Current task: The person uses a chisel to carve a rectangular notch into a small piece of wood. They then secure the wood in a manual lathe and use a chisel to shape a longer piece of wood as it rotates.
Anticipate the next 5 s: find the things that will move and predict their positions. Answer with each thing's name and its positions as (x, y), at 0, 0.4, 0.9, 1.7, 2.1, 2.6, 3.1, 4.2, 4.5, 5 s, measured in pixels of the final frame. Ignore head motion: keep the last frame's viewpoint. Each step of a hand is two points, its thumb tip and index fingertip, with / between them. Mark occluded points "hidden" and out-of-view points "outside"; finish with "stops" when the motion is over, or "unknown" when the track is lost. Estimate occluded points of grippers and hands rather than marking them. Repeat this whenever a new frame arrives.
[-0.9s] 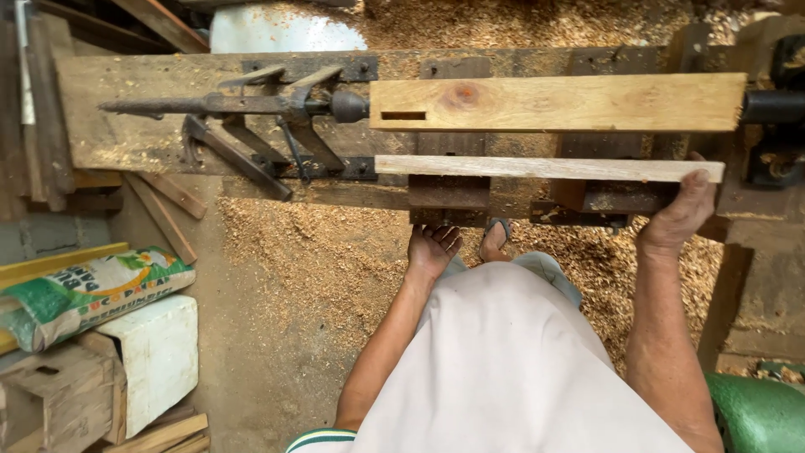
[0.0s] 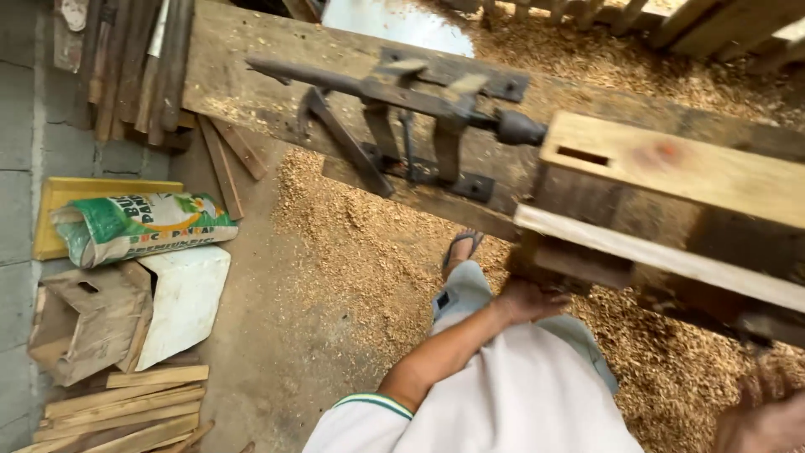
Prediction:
claw hammer with dark handle: (343, 138) (343, 138) (383, 209) (629, 393) (607, 361) (589, 325) (621, 333) (712, 341) (697, 334) (685, 369)
left hand: (535, 261)/(559, 267) (414, 172)/(404, 185) (398, 252)/(390, 244) (662, 297)/(666, 286) (674, 308)/(679, 303) (624, 288)/(645, 282) (662, 309)/(683, 301) (599, 250)/(607, 254) (600, 254)/(603, 254) (604, 248)/(606, 253)
right hand: (733, 361)/(724, 358) (495, 303)/(509, 289) (430, 271)/(439, 257) (610, 365)/(616, 361) (612, 322)/(612, 324) (588, 287)/(596, 281) (613, 300)/(622, 295) (681, 335)/(690, 331) (674, 328)/(685, 326) (669, 330)/(688, 322)

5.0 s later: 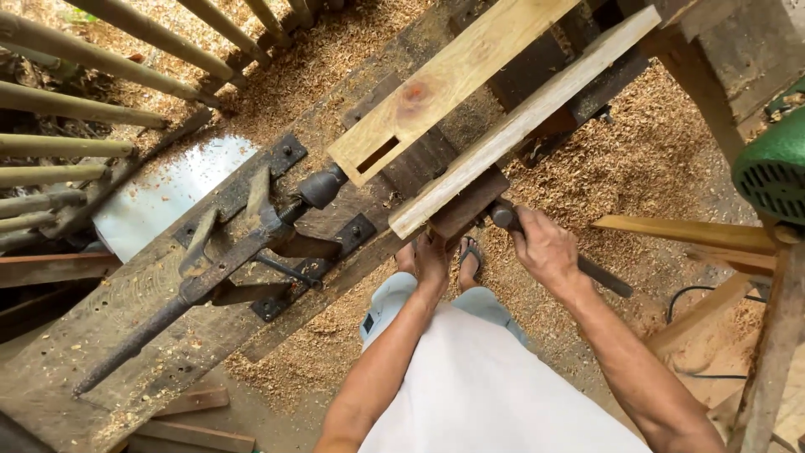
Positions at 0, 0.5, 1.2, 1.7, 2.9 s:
claw hammer with dark handle: (551, 244) (521, 275) (528, 212) (549, 244) (353, 343)
left hand: (439, 224)/(444, 219) (434, 227)/(438, 221) (437, 229)/(438, 219) (438, 225)/(438, 216) (362, 333)/(370, 321)
right hand: (520, 224)/(519, 207) (504, 256)/(501, 231) (517, 216)/(516, 205) (514, 220)/(515, 212) (362, 346)/(334, 330)

